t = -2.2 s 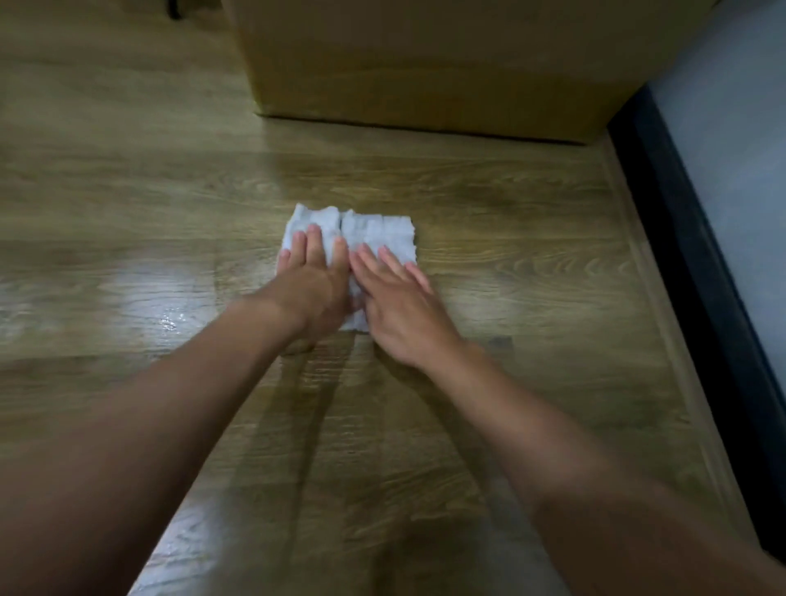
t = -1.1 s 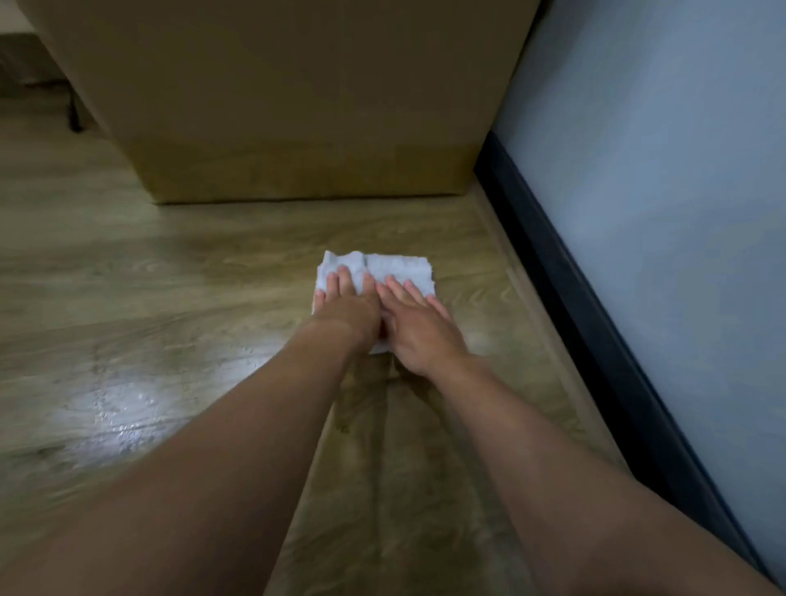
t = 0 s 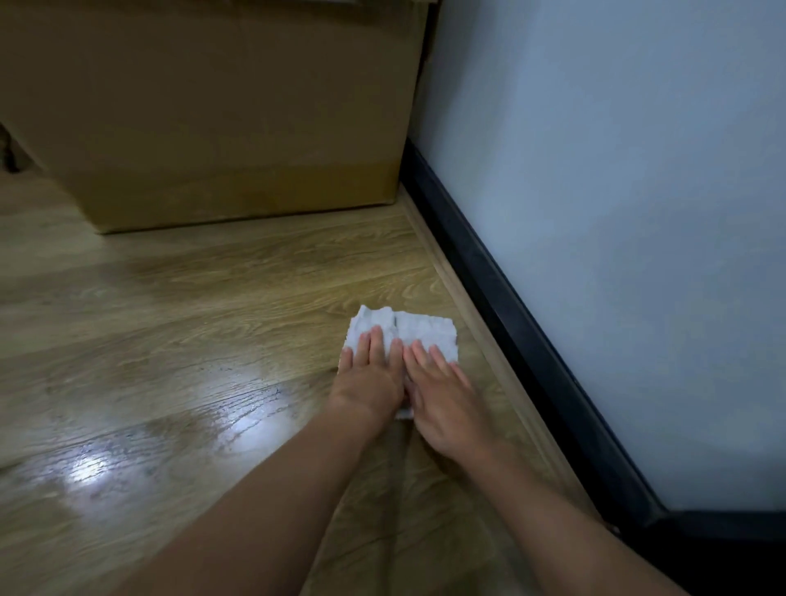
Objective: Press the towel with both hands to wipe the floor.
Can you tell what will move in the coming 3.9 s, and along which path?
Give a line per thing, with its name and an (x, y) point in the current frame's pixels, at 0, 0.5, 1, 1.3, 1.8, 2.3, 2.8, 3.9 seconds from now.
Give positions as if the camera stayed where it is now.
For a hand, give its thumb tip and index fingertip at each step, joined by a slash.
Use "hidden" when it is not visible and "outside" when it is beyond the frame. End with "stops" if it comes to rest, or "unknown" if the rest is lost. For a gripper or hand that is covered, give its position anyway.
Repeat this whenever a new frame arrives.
small white towel: (399, 356) (392, 460) (387, 525) (358, 433) (426, 564) (462, 565) (473, 452) outside
left hand: (401, 384)/(395, 335) (395, 497)/(381, 427) (387, 567)/(373, 481) (356, 488)/(343, 413) (406, 585)/(412, 512) outside/(451, 533) (465, 489)/(466, 433) outside
right hand: (408, 386)/(408, 345) (401, 504)/(403, 438) outside/(391, 516) (368, 456)/(365, 409) outside/(427, 532) outside/(468, 553) (482, 497)/(485, 444) outside

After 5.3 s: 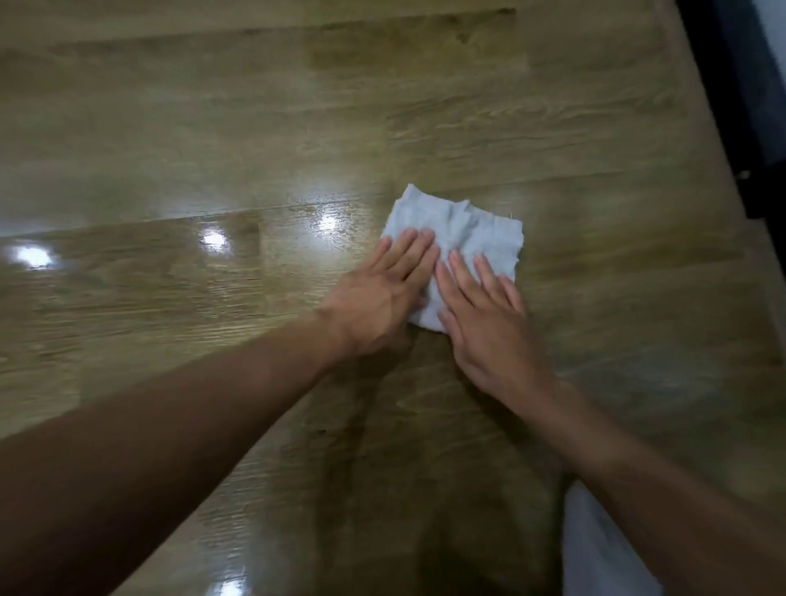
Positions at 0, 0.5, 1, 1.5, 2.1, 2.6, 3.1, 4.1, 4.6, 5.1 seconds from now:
small white towel: (452, 257) (379, 198) (284, 228) (376, 319) (467, 369) (541, 394) (574, 352) (680, 513) (732, 548) (693, 572)
left hand: (417, 293)/(428, 238) (351, 244)/(346, 200) (272, 258)/(240, 214) (352, 339)/(336, 284) (443, 389)/(449, 332) (510, 435)/(529, 381) (558, 405)/(573, 350) (672, 525)/(704, 474) (702, 569)/(736, 517) outside/(648, 544)
right hand: (446, 315)/(444, 270) (387, 263)/(379, 223) (300, 266)/(284, 222) (380, 361)/(367, 314) (477, 414)/(469, 363) (539, 466)/(541, 413) (571, 445)/(583, 394) (664, 576)/(674, 521) outside/(716, 565) outside/(680, 549)

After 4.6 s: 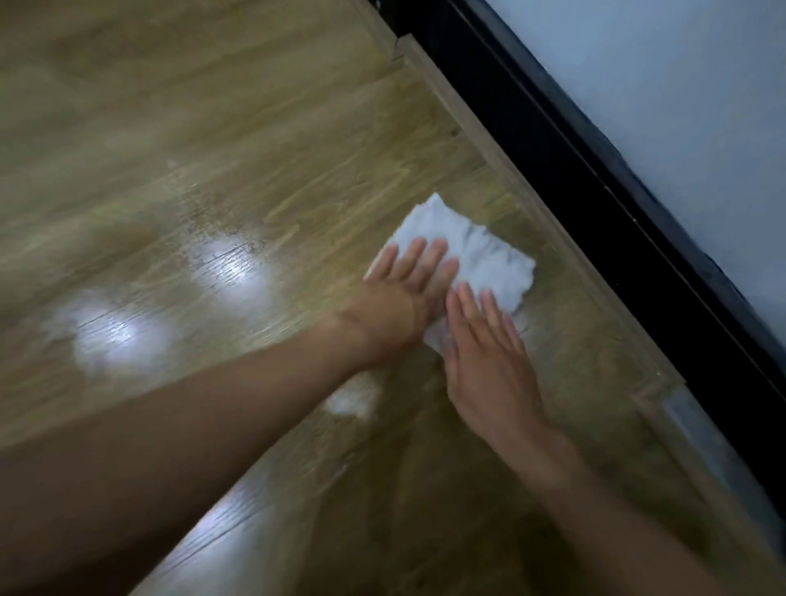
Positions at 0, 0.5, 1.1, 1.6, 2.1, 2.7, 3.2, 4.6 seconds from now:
small white towel: (451, 273) (422, 303) (338, 315) (190, 349) (157, 417) (409, 373) (595, 448) outside
left hand: (436, 301)/(445, 249) (385, 353)/(387, 301) (285, 370)/(288, 313) (122, 431)/(119, 362) (118, 483)/(91, 417) (390, 413)/(413, 359) (561, 453)/(595, 410) outside
right hand: (451, 343)/(456, 299) (408, 346)/(424, 299) (326, 366)/(329, 308) (178, 393)/(168, 334) (153, 448)/(134, 392) (423, 421)/(435, 364) (565, 475)/(605, 428) outside

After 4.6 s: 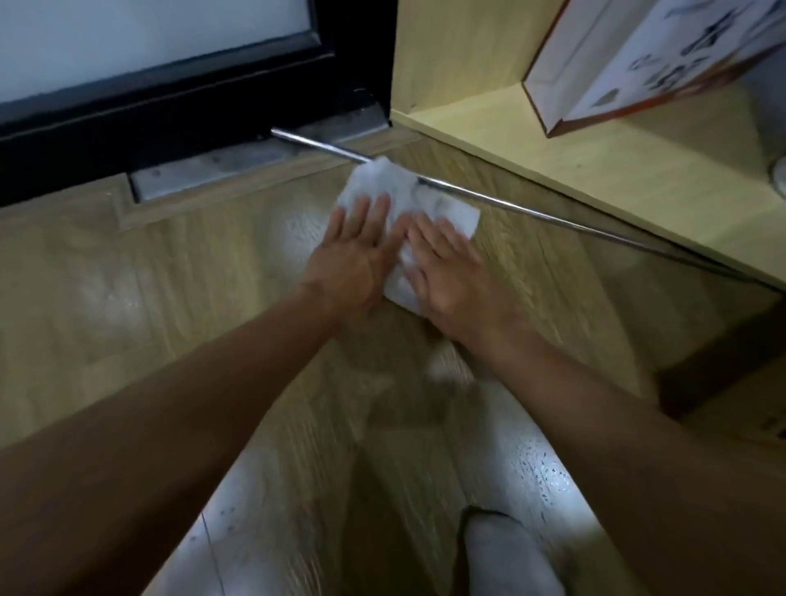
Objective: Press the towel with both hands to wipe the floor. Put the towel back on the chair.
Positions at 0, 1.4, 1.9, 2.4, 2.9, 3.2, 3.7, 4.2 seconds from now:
small white towel: (404, 231) (493, 381) (294, 471) outside hidden hidden hidden hidden
left hand: (399, 270)/(403, 207) (489, 412)/(494, 353) (247, 549)/(229, 524) outside/(122, 588) unknown
right hand: (412, 262)/(416, 219) (496, 430)/(510, 377) (313, 503)/(308, 456) outside/(183, 458) unknown

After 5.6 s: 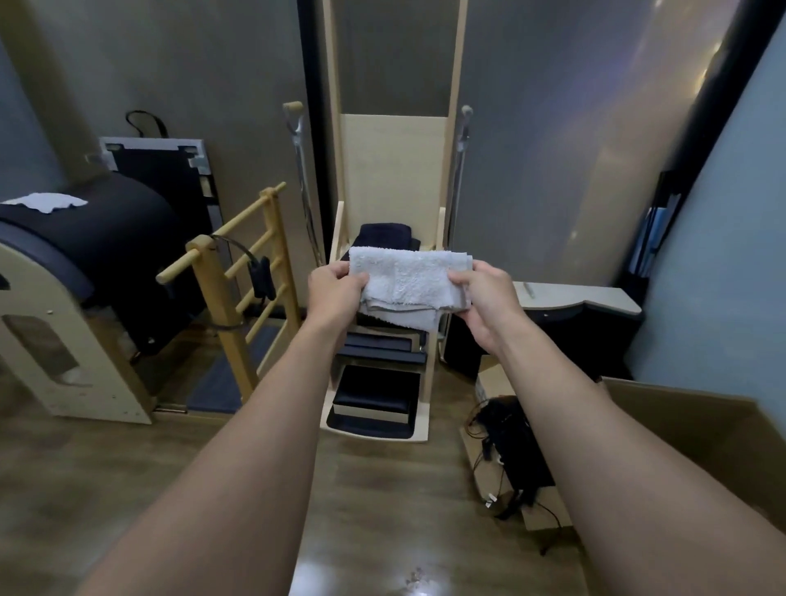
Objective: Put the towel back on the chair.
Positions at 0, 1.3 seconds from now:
small white towel: (409, 284) (390, 216)
left hand: (362, 277)/(372, 266) (374, 212)/(372, 207)
right hand: (450, 277)/(444, 264) (405, 211)/(409, 206)

